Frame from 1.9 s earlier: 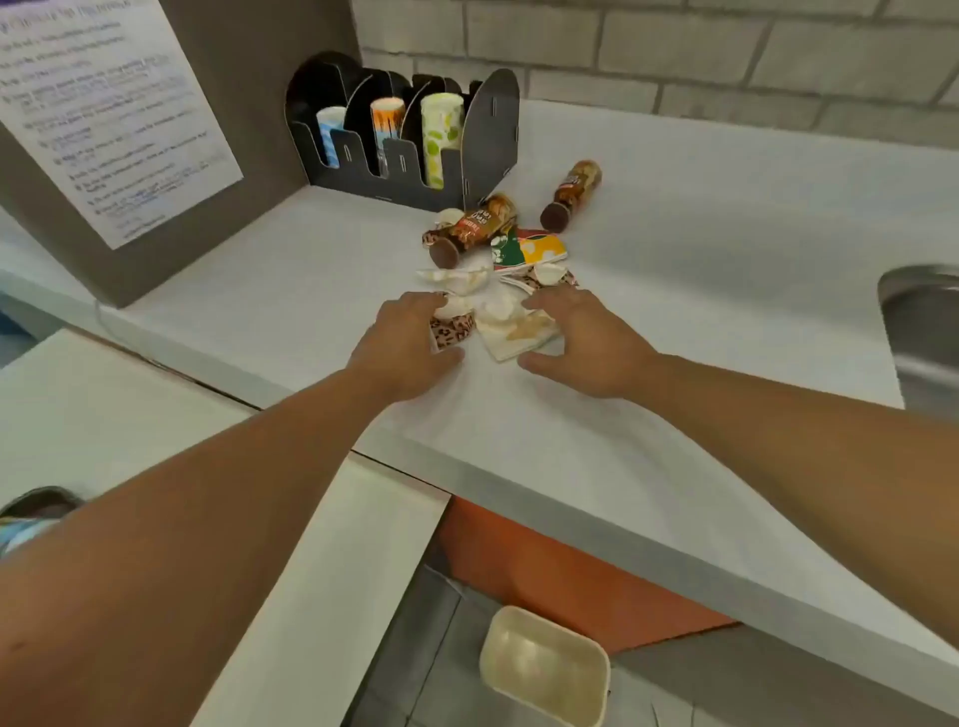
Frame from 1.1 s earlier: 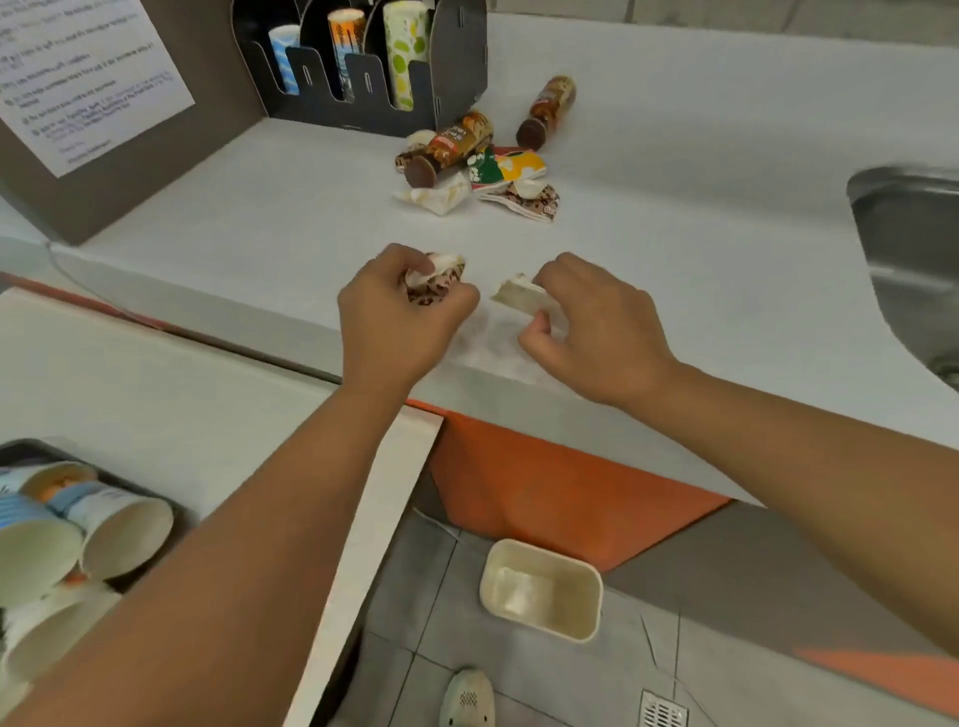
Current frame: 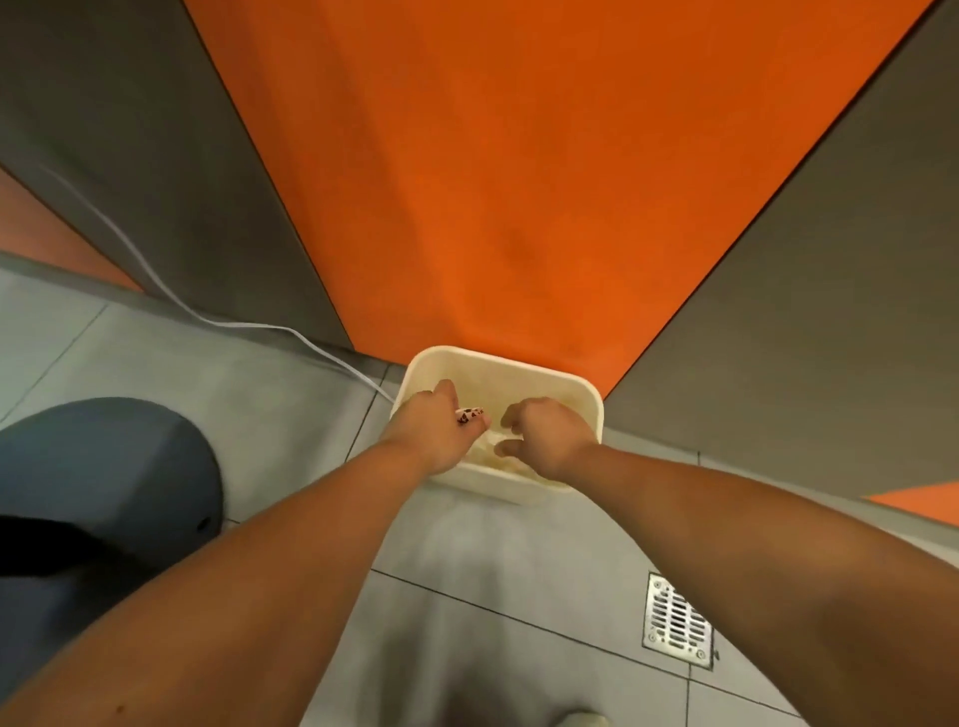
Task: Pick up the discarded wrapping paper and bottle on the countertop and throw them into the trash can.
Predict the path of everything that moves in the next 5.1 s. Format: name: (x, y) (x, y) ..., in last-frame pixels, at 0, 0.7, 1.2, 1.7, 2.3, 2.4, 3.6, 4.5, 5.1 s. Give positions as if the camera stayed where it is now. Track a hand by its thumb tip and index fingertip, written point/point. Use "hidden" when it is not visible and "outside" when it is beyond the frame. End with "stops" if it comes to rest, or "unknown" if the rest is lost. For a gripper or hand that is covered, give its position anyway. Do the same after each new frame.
crumpled brown-patterned paper cup: (469, 415) (472, 461) stops
crumpled white paper: hidden hidden hidden hidden hidden hidden (477, 328) (472, 406) (472, 406)
flattened brown-patterned paper cup: hidden hidden hidden hidden outside hidden (560, 384) (513, 425) (513, 425)
left hand: (487, 409)/(452, 409) outside unknown
right hand: (496, 445)/(503, 421) outside unknown

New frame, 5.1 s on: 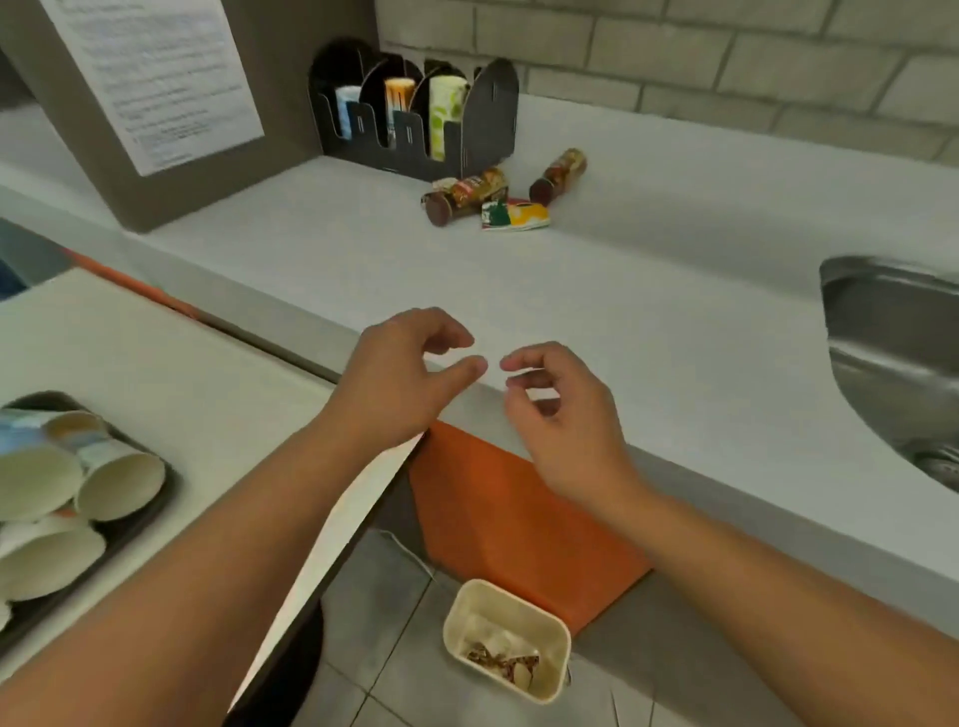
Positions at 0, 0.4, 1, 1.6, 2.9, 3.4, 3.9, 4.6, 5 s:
brown coffee bottle with red logo: (466, 195) (466, 195) (470, 195) (449, 230) (485, 609) (478, 626) stops
green and yellow paper wrapper: (515, 214) (515, 214) (499, 220) (532, 266) (511, 654) (522, 655) stops
left hand: (489, 356)/(478, 338) (447, 210)/(436, 182) (460, 217)/(447, 188) (440, 196)/(436, 172) (494, 626)/(487, 602) (492, 607)/(489, 587) (519, 471)/(510, 447) (473, 209)/(460, 178) (465, 209)/(453, 181)
right hand: (506, 386)/(499, 364) (475, 238)/(479, 205) (477, 225)/(508, 193) (527, 263)/(533, 261) (520, 657)/(519, 638) (517, 627)/(517, 610) (528, 525)/(521, 498) (520, 231)/(524, 201) (549, 213)/(528, 171)

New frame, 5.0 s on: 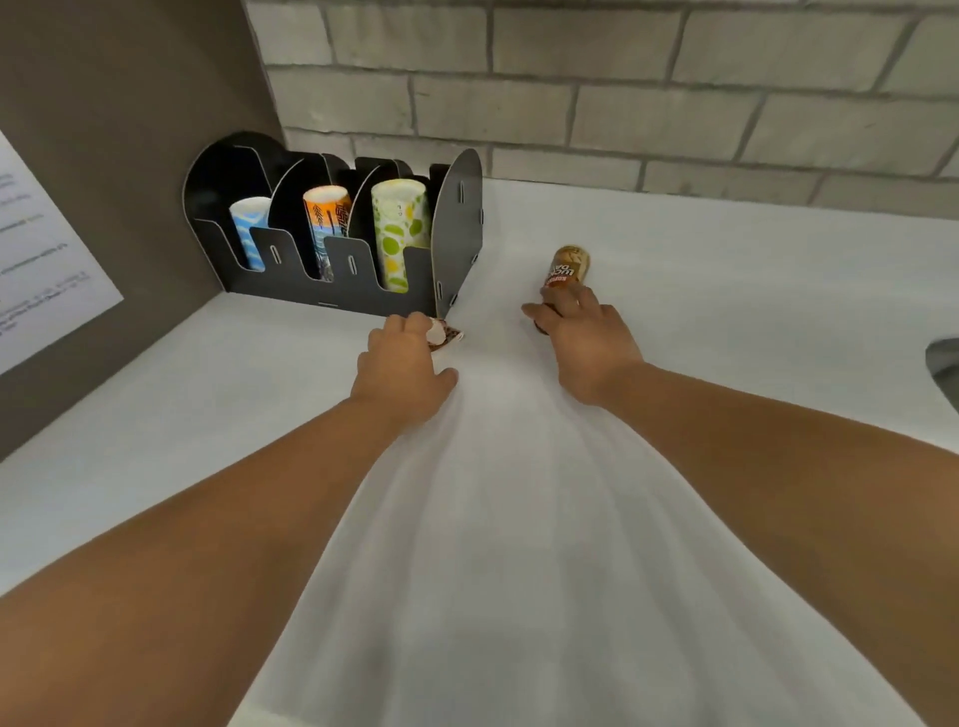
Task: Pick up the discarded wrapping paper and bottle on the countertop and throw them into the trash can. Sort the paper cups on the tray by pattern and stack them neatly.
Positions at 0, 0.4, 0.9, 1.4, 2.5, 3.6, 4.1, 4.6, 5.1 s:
small crushed brown-patterned paper cup: (441, 334) (451, 341) (559, 491) outside outside outside outside hidden hidden
brown coffee bottle: (563, 279) (559, 278) (714, 535) outside outside hidden hidden hidden hidden
left hand: (455, 368)/(428, 325) (439, 358)/(443, 339) (535, 483)/(510, 436) outside outside unknown
right hand: (574, 351)/(531, 296) (569, 329)/(539, 308) (698, 542)/(681, 443) outside outside unknown

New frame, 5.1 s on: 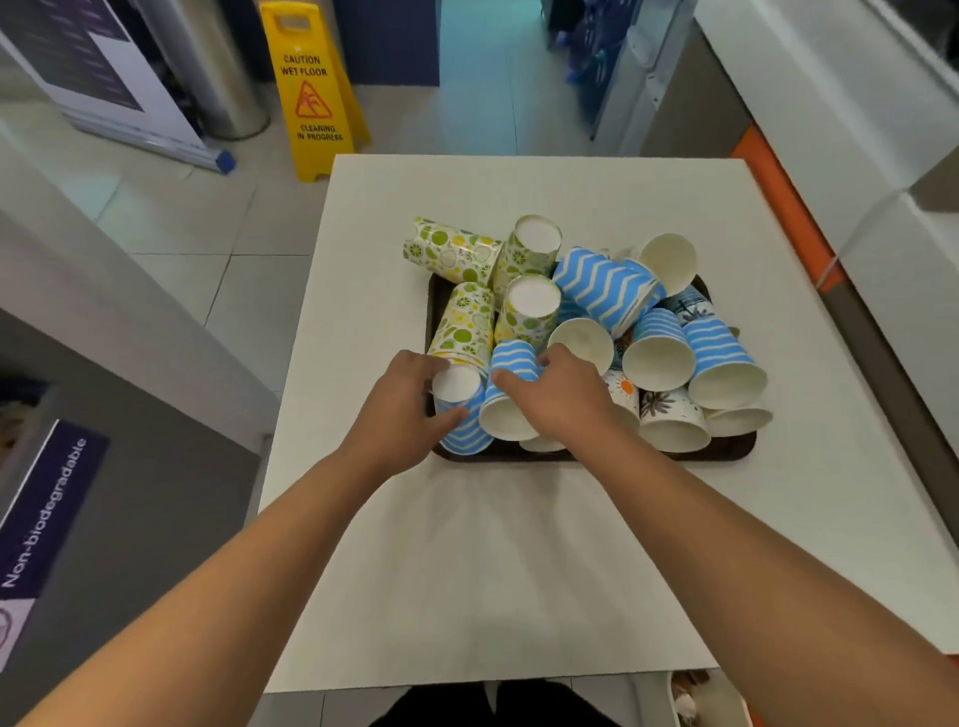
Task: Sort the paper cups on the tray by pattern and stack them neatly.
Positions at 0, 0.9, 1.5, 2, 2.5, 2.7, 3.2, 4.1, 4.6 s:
blue wavy-striped paper cup: (462, 409) (447, 418) (447, 418) (453, 433) (467, 438) (482, 439) (499, 444) hidden hidden
blue wavy-striped paper cup: (511, 388) (467, 315) (455, 364) (466, 378) (485, 375) (505, 376) (522, 404) hidden hidden
blue wavy-striped paper cup: (542, 436) (542, 436) (536, 398) (544, 400) (579, 364) (599, 316) (549, 324) (536, 415) (536, 415)
left hand: (466, 412)/(447, 366) (476, 321)/(464, 314) (473, 397)/(438, 339) (478, 407)/(450, 352) (497, 402)/(472, 347) (517, 406)/(492, 342) (538, 403)/(509, 346) (529, 350)/(524, 331) (648, 300)/(587, 232)
right hand: (494, 367)/(537, 363) (476, 353)/(490, 304) (512, 407)/(548, 373) (526, 409)/(571, 366) (571, 359)/(594, 335) (594, 325)/(618, 299) (527, 355)/(579, 292) (555, 398)/(597, 343) (664, 306)/(679, 298)

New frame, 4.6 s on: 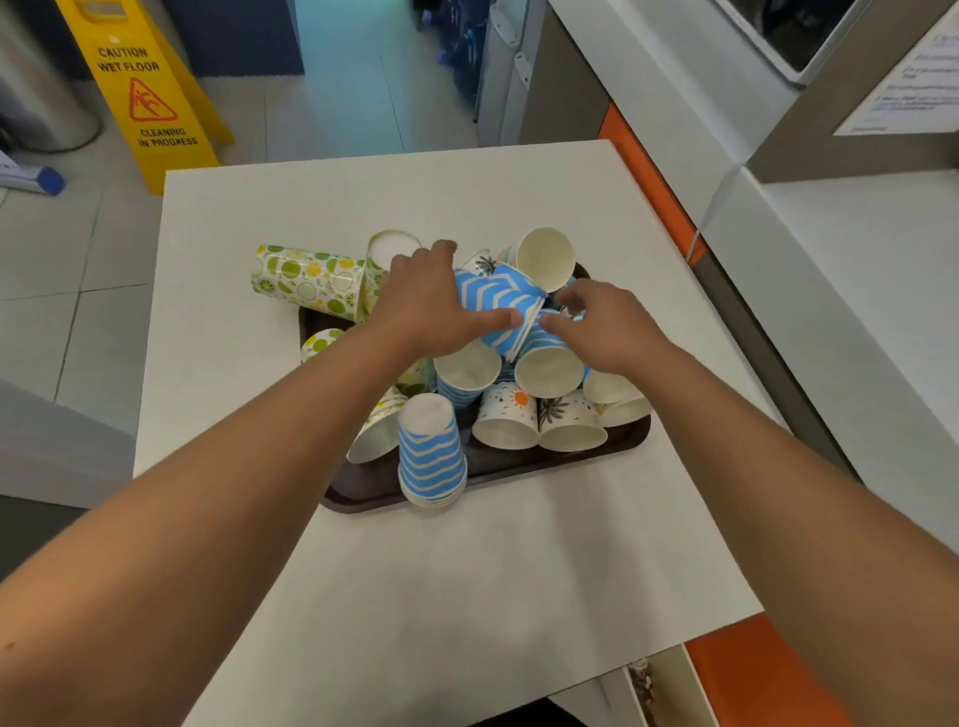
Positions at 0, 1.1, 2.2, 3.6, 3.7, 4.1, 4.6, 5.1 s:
short stack of blue wavy-striped cups: (494, 304) (419, 312) (420, 454) hidden hidden hidden hidden hidden
blue wavy-striped paper cup: (548, 357) (546, 358) (475, 339) (401, 446) stops
blue wavy-striped paper cup: (465, 372) (465, 372) (465, 372) (461, 370) (467, 363) (448, 280) (347, 320) (394, 380)
blue wavy-striped paper cup: hidden (499, 310) (499, 310) (499, 310) (499, 310) (499, 310) (473, 342) (483, 343)
left hand: (521, 313)/(452, 245) (449, 352)/(394, 263) (432, 460)/(412, 388) (410, 321)/(400, 287) (408, 312)/(401, 279) (427, 312)/(415, 272) (342, 310)/(322, 260) (431, 387)/(417, 304)
right hand: (540, 314)/(556, 301) (509, 346)/(550, 296) (497, 325)/(535, 294) (444, 406)/(477, 359) (443, 399)/(479, 357) (440, 316)/(475, 275) (486, 348)/(456, 318) (506, 347)/(472, 321)

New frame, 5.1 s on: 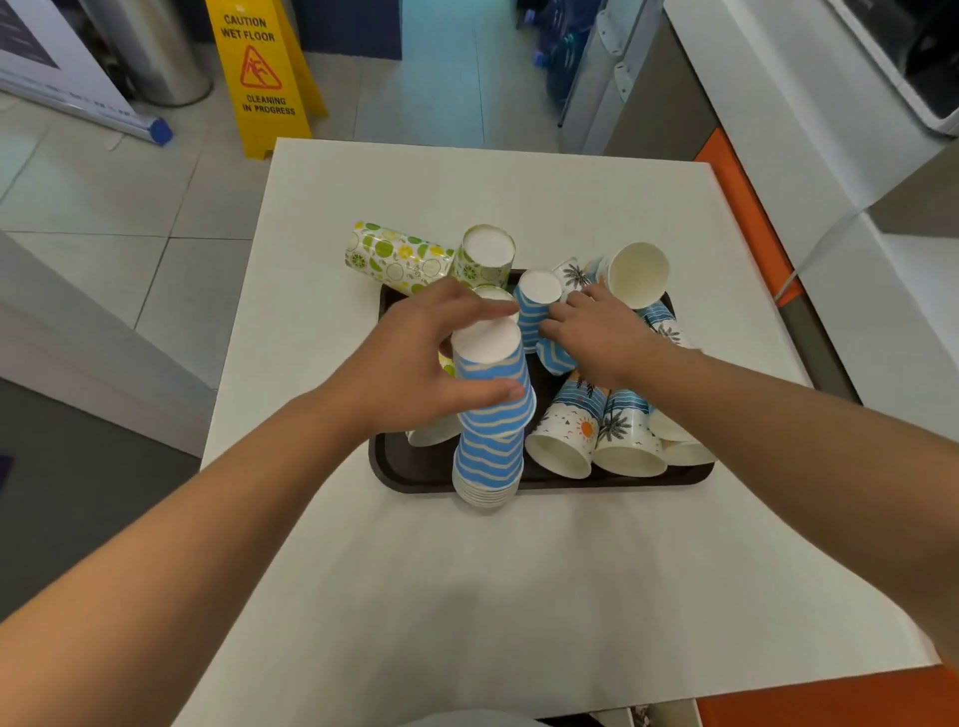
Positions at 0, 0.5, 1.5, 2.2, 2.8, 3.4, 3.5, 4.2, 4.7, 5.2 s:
blue wavy-striped paper cup: (491, 375) (497, 424) hidden hidden hidden hidden hidden hidden hidden hidden
blue wavy-striped paper cup: (557, 351) (583, 326) (498, 439) (498, 439) (498, 439) (498, 439) hidden hidden hidden hidden
short stack of blue wavy-striped cups: (536, 304) (536, 304) (536, 304) (543, 322) (555, 281) (446, 229) (441, 240) (486, 418) (496, 428) (526, 444)
blue wavy-striped paper cup: (704, 398) (704, 398) (704, 398) (697, 387) (714, 327) (520, 415) (504, 441) hidden hidden hidden
left hand: (524, 388)/(521, 304) (524, 431)/(502, 369) (519, 310)/(512, 283) (573, 315)/(551, 262) (568, 266)/(545, 224) (432, 179)/(410, 129) (423, 189)/(405, 140) (524, 403)/(503, 331) (555, 398)/(513, 318) (562, 371)/(539, 349)
right hand: (581, 358)/(550, 327) (573, 357)/(583, 289) (563, 409)/(586, 360) (646, 375)/(702, 363) (688, 301)/(712, 306) (498, 414)/(536, 354) (489, 429)/(521, 370) (528, 468)/(542, 420) (622, 412)/(644, 385) (616, 402)/(632, 362)

